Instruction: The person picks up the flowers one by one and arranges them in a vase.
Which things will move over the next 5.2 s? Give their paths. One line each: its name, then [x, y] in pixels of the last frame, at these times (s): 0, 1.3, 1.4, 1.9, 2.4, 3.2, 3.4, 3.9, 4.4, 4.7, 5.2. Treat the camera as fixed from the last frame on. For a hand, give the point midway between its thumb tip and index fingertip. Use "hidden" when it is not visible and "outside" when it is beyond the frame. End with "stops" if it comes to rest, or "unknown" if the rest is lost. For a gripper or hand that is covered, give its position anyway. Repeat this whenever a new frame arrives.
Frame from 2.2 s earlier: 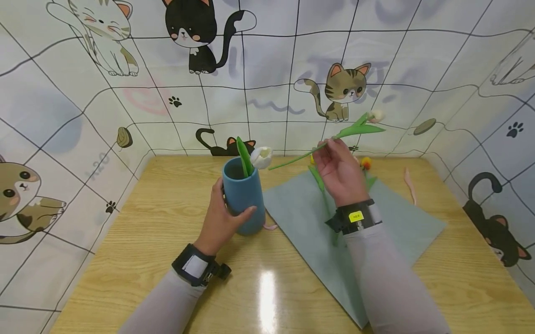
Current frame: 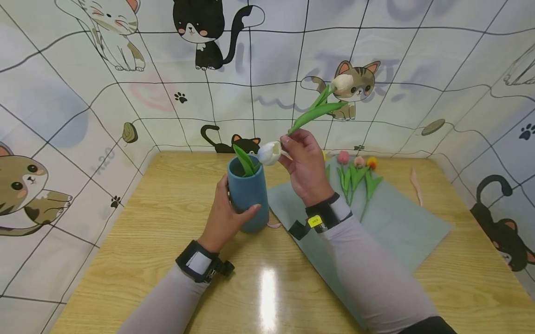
cream-pink tulip: [313, 112] [290, 114] [287, 115] [275, 121] [256, 141] stops
right hand: [289, 135] [269, 150] [268, 152] [262, 159] [265, 162] [266, 162] [268, 166] [288, 165] [319, 166] [330, 170] [336, 180]

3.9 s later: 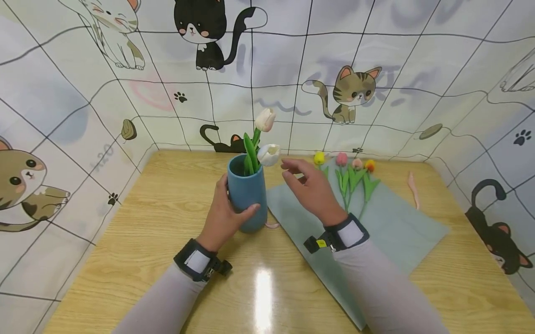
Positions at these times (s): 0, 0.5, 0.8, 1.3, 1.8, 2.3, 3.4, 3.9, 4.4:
yellow tulip: [323, 169] [323, 169] [323, 169] [323, 169] [323, 169] [319, 191] [321, 186] [323, 185] [328, 173]
right hand: [286, 167] [318, 170] [329, 174] [334, 183] [330, 194] [330, 197] [331, 197] [331, 194] [333, 186]

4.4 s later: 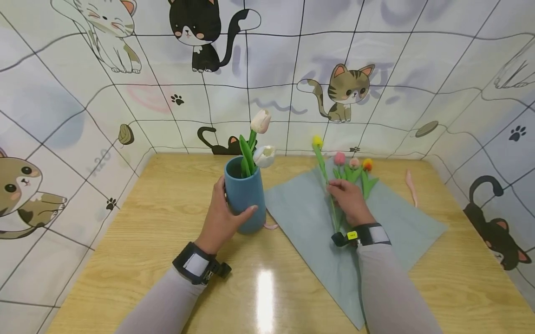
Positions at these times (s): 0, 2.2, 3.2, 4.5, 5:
yellow tulip: [323, 168] [355, 156] [358, 147] [346, 119] [335, 115]
right hand: [331, 184] [345, 173] [348, 167] [324, 133] [312, 134]

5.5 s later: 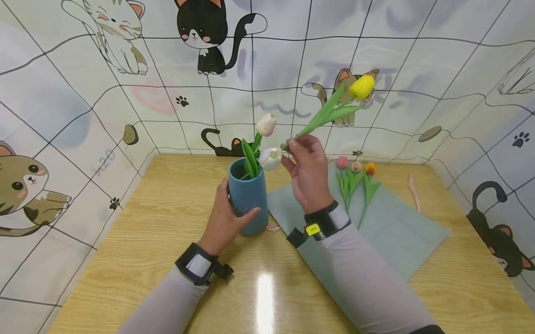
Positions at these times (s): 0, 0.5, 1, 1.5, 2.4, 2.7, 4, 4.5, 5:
yellow tulip: [326, 114] [320, 109] [308, 110] [288, 114] [279, 130] [264, 146] [249, 148] stops
white tulip: [263, 165] [263, 165] [263, 165] [263, 165] [263, 165] [263, 165] [231, 164] [231, 162] [247, 167]
right hand: [297, 139] [291, 138] [281, 144] [271, 152] [265, 161] [263, 165] [241, 167] [243, 167] [256, 171]

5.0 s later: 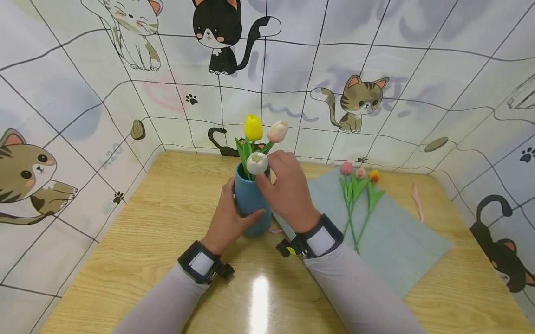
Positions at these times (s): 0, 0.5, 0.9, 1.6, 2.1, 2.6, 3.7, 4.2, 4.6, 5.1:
light pink tulip: [356, 193] [356, 193] [356, 193] [356, 193] [356, 193] [358, 189] [359, 187] [358, 182] [359, 178] [371, 168]
right hand: [264, 171] [287, 172] [327, 172] [366, 192] [362, 196] [361, 197] [362, 195] [359, 194] [359, 190] [366, 185]

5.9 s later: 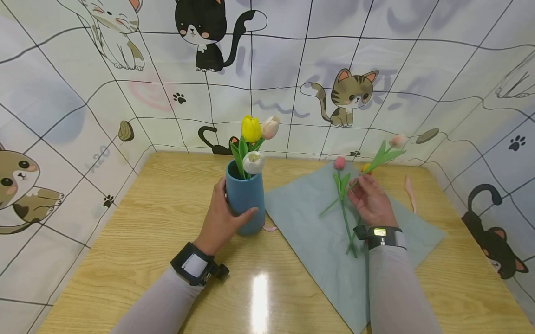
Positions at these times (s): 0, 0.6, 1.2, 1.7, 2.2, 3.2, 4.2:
light pink tulip: [377, 161] [377, 160] [376, 162] [376, 161] [375, 161] [372, 147] [356, 125]
right hand: [364, 177] [362, 177] [362, 177] [362, 177] [362, 177] [357, 159] [331, 136]

